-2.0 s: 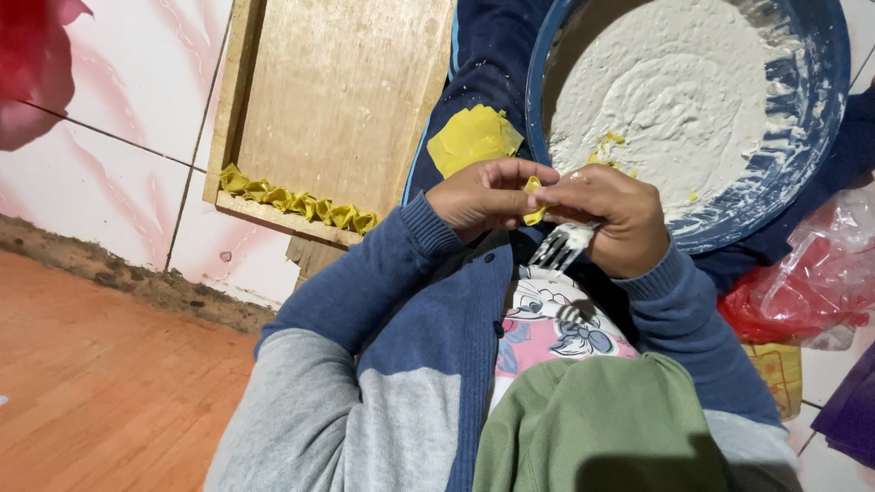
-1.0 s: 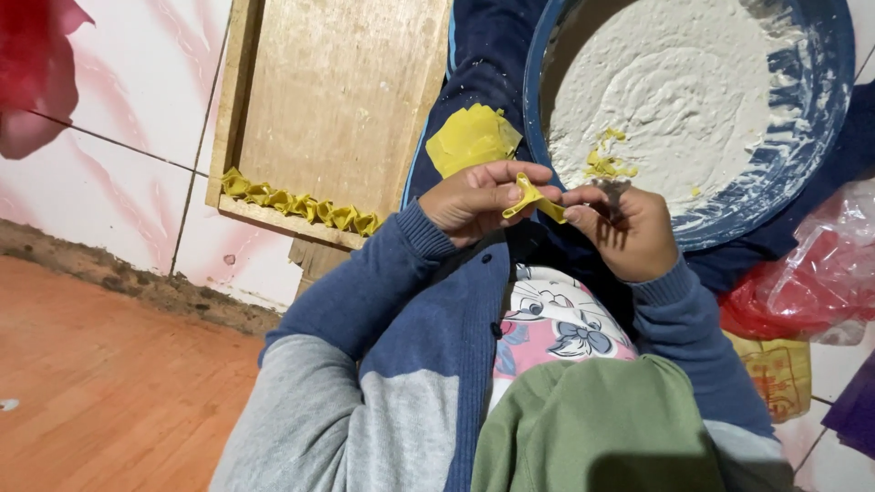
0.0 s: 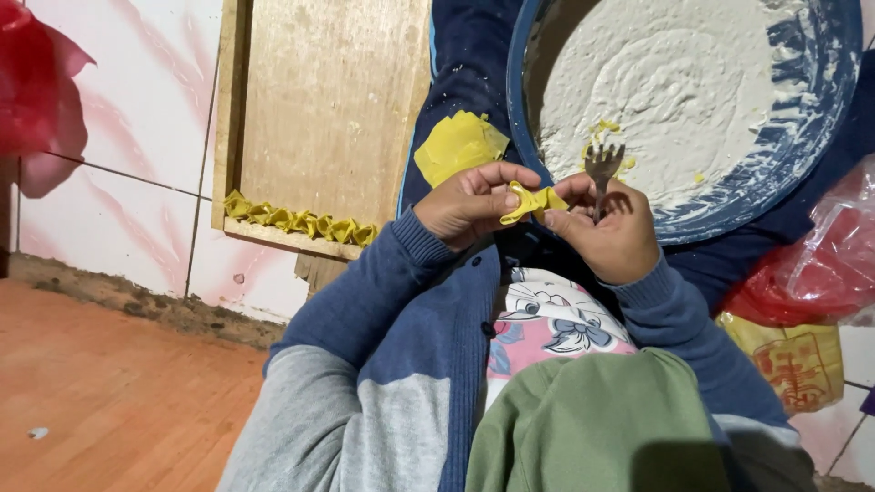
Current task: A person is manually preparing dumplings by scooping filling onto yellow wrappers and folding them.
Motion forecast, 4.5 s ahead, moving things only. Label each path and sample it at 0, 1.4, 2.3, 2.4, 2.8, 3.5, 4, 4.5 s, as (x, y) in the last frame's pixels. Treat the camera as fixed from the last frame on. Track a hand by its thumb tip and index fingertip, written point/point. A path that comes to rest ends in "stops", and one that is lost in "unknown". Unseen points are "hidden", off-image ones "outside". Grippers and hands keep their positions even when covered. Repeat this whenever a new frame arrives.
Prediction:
metal fork: (600, 182) (616, 179) (582, 197) (584, 196) (600, 178) (591, 166) (590, 163) (557, 163)
folded yellow dumpling: (532, 202) (546, 193) (553, 195) (549, 198) (532, 179) (541, 193) (543, 212) (461, 172)
left hand: (517, 200)/(531, 178) (533, 198)/(531, 173) (541, 209)/(541, 182) (537, 204)/(537, 181) (520, 174)/(519, 170) (528, 203)/(524, 166) (539, 217)/(547, 196) (461, 177)/(462, 169)
right hand: (541, 215)/(555, 192) (550, 203)/(560, 188) (558, 195)/(560, 187) (551, 193)/(561, 191) (547, 198)/(557, 171) (544, 196)/(545, 175) (543, 199)/(544, 179) (525, 203)/(521, 185)

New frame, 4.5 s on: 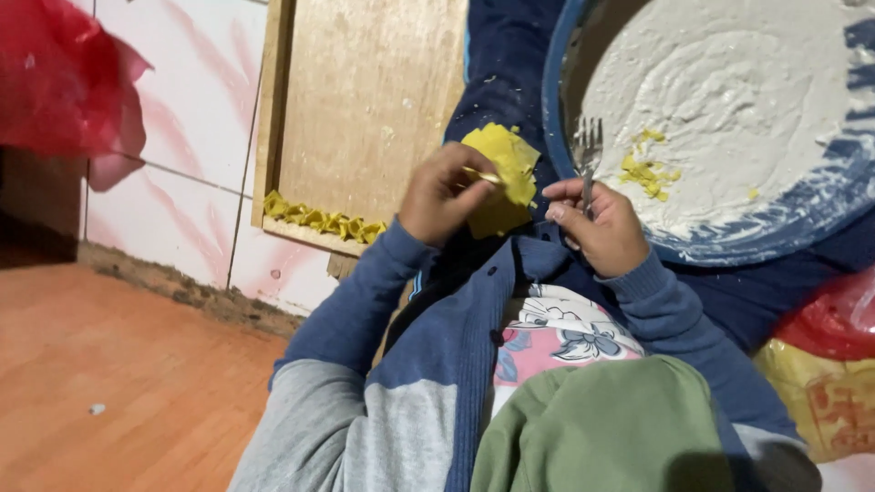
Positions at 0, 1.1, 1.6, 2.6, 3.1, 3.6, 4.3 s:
metal fork: (588, 171) (514, 187) (531, 186) (634, 181) (616, 194) (604, 194) (596, 161)
folded yellow dumpling: (487, 178) hidden hidden (398, 221) stops
square yellow dumpling wrapper: (503, 161) (503, 161) (503, 161) (503, 161) (500, 193) (471, 187) (489, 192)
left hand: (489, 182)/(491, 174) (397, 205)/(388, 204) (397, 206)/(387, 210) (507, 218)/(510, 207) (492, 193)/(492, 198) (443, 150)/(472, 148) (475, 164)/(496, 151)
right hand: (553, 210)/(551, 192) (507, 217)/(498, 208) (518, 211)/(509, 203) (655, 212)/(650, 188) (651, 202)/(624, 182) (636, 191)/(617, 181) (616, 154)/(609, 158)

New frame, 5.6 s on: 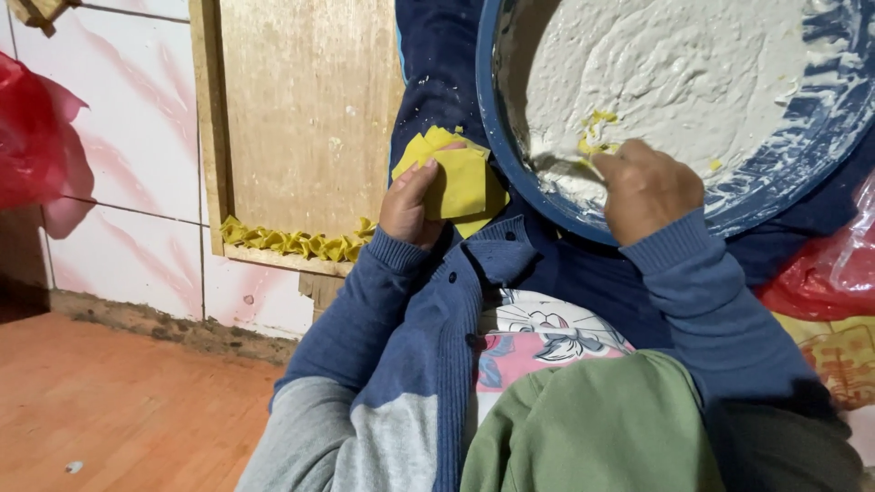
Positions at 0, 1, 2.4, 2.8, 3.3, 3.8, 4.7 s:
metal fork: (580, 164) (574, 186) (588, 171) (577, 177) (580, 166) (576, 182) (559, 182)
square yellow dumpling wrapper: (458, 183) (459, 182) (455, 157) (459, 161) stops
left hand: (431, 159)/(452, 143) (432, 159)/(452, 142) (414, 141)/(441, 131) (420, 148)/(442, 137) stops
right hand: (620, 165)/(593, 158) (601, 200)/(590, 185) (614, 181)/(604, 174) (598, 183)/(589, 178) (605, 174)/(594, 170) (597, 186)/(589, 184) (585, 191)/(576, 180)

